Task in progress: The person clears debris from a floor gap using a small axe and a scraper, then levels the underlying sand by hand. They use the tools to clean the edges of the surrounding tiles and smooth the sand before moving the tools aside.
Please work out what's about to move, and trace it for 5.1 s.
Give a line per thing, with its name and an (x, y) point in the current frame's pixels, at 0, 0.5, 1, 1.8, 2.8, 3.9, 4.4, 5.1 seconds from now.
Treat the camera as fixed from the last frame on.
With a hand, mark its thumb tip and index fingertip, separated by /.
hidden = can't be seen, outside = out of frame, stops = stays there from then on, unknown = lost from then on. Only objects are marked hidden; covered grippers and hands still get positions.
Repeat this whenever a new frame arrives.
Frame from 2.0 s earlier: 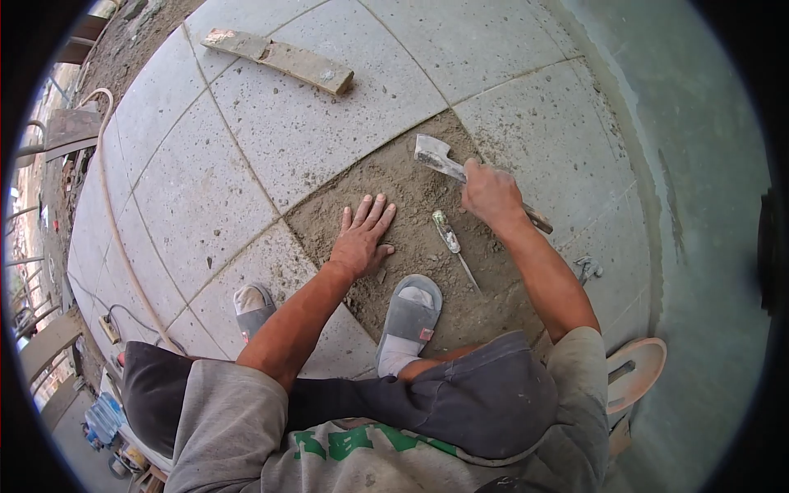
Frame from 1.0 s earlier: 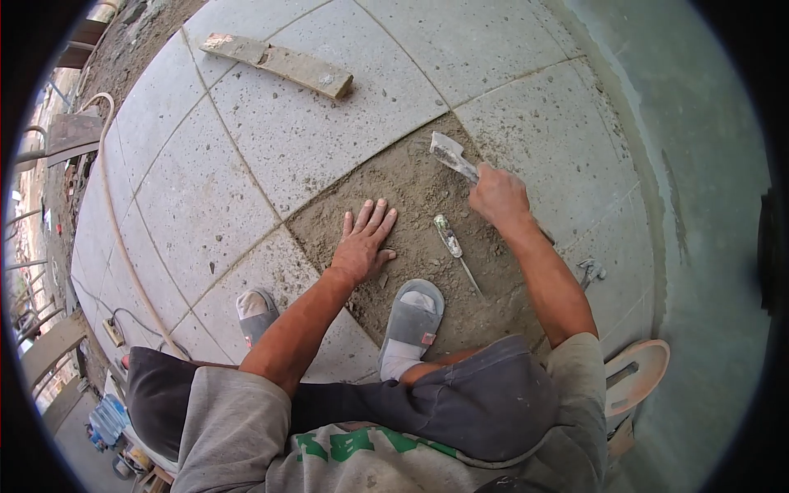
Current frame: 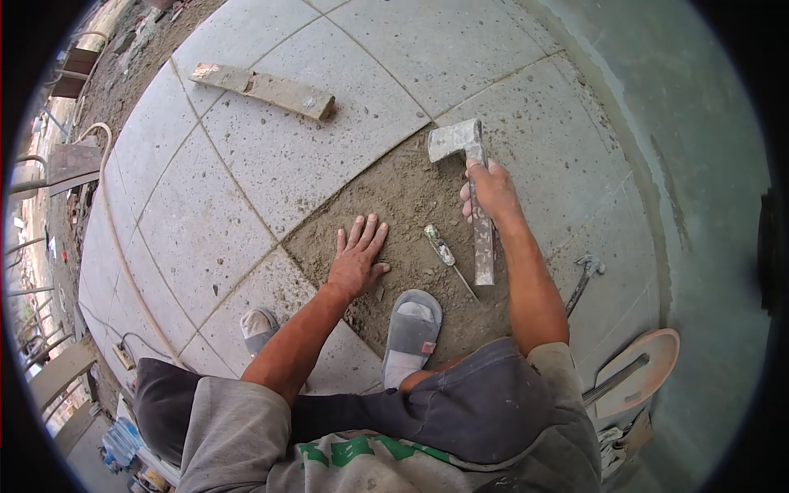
small axe: (477, 185) (485, 180) (478, 183) (484, 181) (472, 190) (469, 190) (445, 207) (403, 232)
right hand: (471, 160)/(472, 172) (479, 159)/(477, 167) (472, 159)/(472, 171) (474, 166)/(469, 178) (463, 169)/(462, 180) (449, 179)/(448, 192) (434, 187)/(436, 202) (396, 214)/(402, 222)

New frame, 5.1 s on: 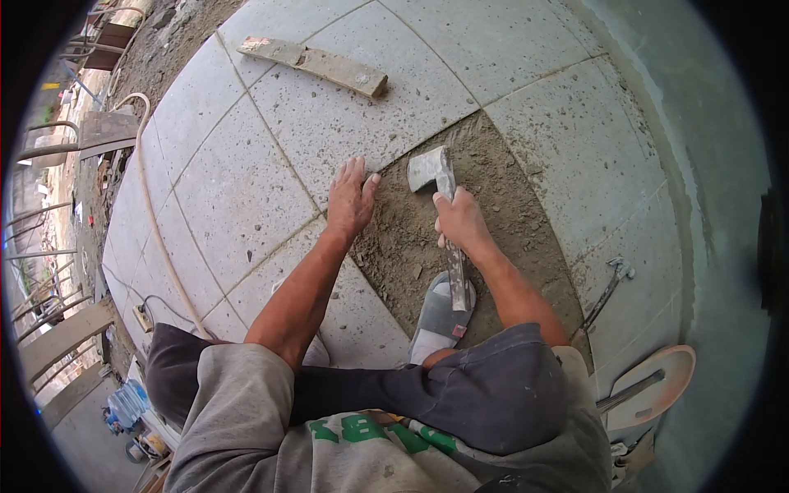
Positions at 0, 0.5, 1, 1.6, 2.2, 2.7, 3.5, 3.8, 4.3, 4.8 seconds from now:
small axe: (449, 210) (457, 210) (474, 200) (449, 218) (478, 195) (461, 209) (477, 198) (513, 178) (511, 174) (495, 186)
left hand: (376, 179)/(367, 161) (369, 170)/(366, 167) (373, 165)/(368, 166) (388, 159)/(383, 158) (390, 158)/(383, 159) (404, 146)/(373, 171) (404, 143)/(375, 167) (403, 146)/(375, 169) (429, 123)/(416, 116) (441, 115)/(415, 125)
right hand: (444, 191)/(449, 201) (447, 190)/(451, 201) (455, 188)/(455, 199) (440, 198)/(441, 209) (467, 180)/(468, 190) (459, 190)/(460, 201) (479, 175)/(477, 187) (505, 162)/(499, 173) (505, 159)/(501, 171) (489, 168)/(485, 181)

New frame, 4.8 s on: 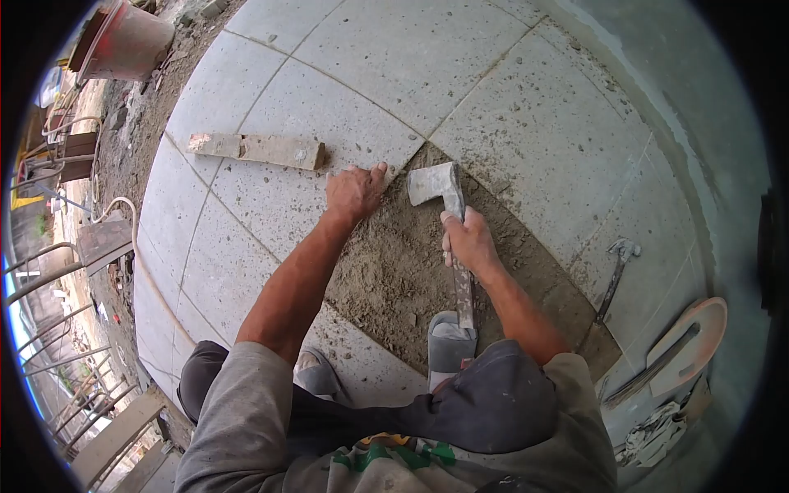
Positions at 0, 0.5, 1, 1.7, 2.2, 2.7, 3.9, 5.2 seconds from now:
small axe: (457, 228) (460, 228) (468, 216) (471, 218) (472, 198) (468, 215) (452, 231) (457, 206)
right hand: (445, 212)/(447, 224) (447, 216)/(448, 225) (458, 205)/(455, 217) (457, 205)/(459, 217) (462, 187)/(463, 199) (455, 195)/(456, 208) (444, 214)/(446, 225) (458, 213)/(464, 195)

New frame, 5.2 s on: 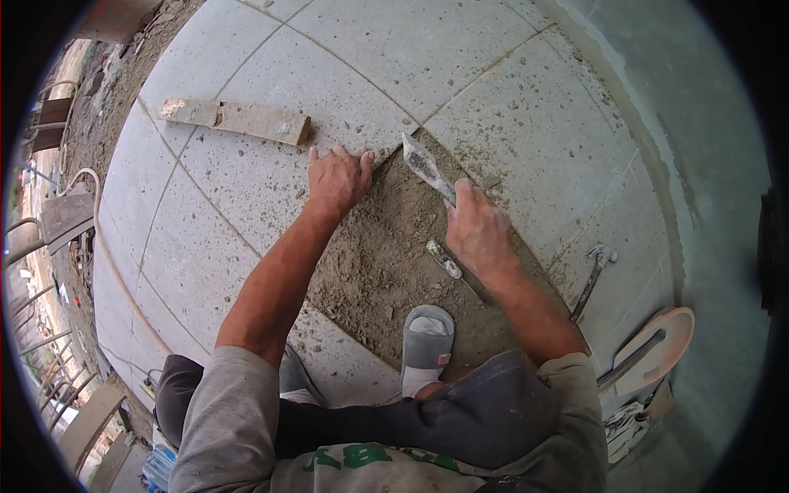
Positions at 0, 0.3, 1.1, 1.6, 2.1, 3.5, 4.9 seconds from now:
small axe: (452, 197) (476, 179) (441, 203) (451, 222) (449, 201) (368, 301) (367, 292)
left hand: (369, 158)/(359, 152) (369, 156)/(360, 150) (371, 162)/(360, 151) (401, 278)/(404, 249) unknown
right hand: (452, 205)/(461, 187) (460, 183)/(475, 173) (436, 207)/(447, 197) (452, 224)/(462, 208) (444, 216)/(453, 195) (376, 301)/(374, 288) (372, 301)/(372, 287)

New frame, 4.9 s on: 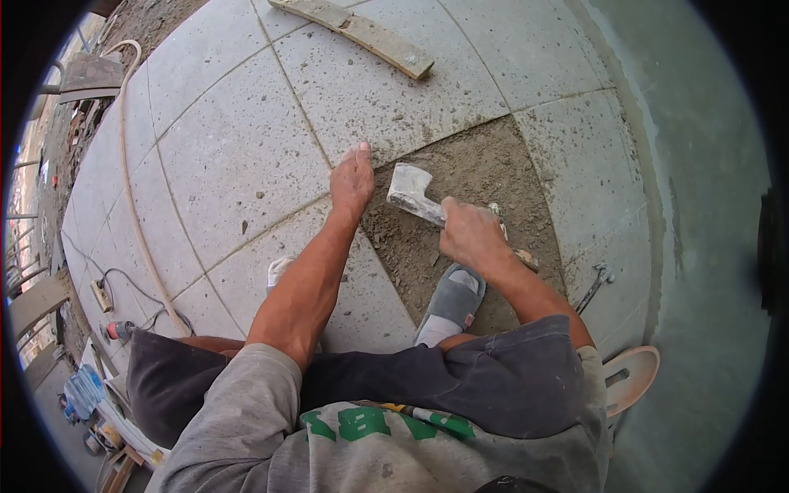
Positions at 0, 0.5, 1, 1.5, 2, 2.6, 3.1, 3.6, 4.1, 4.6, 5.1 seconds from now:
small axe: (448, 218) (449, 213) (465, 199) (469, 209) (522, 211) (564, 230) (537, 212) (488, 208) (456, 218) (467, 215) (441, 224)
left hand: (364, 141)/(365, 157) (349, 133)/(355, 144) (340, 132)/(349, 143) (347, 135)/(350, 145) (424, 215)/(417, 189) (432, 223)/(429, 198) (410, 168)/(394, 148) (416, 135)/(397, 142) (389, 120)/(378, 133) (386, 126)/(379, 139) unknown
right hand: (451, 227)/(453, 215) (454, 221)/(455, 210) (464, 213)/(468, 205) (465, 215)/(473, 208) (508, 205)/(511, 216) (554, 228)/(553, 235) (532, 201)/(526, 203) (480, 193)/(478, 199) (445, 204)/(447, 212) (450, 205)/(447, 211) (434, 210)/(433, 216)

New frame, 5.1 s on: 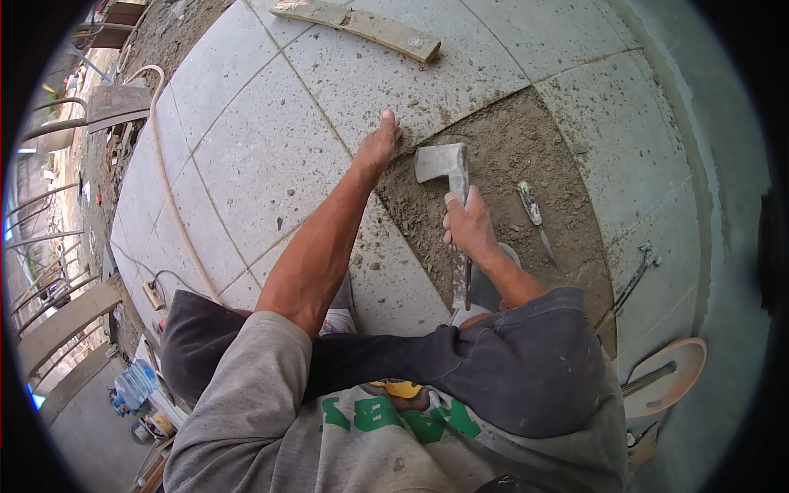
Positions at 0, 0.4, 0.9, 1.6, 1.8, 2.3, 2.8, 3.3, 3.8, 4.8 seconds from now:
small axe: (460, 207) (448, 217) (584, 213) (595, 196) stops
metal scraper: (536, 219) (536, 219) (536, 219) (533, 204) (538, 186) (542, 127) (535, 93) (520, 98) (541, 90) (528, 92)
right hand: (452, 193)/(455, 200) (440, 200)/(445, 207) (573, 200)/(571, 205) (522, 200)/(535, 189) (547, 165)/(553, 162) (557, 81)/(557, 84) (560, 56)/(552, 66) (552, 81)/(544, 88) (567, 80)/(558, 84) (563, 82)/(552, 85)

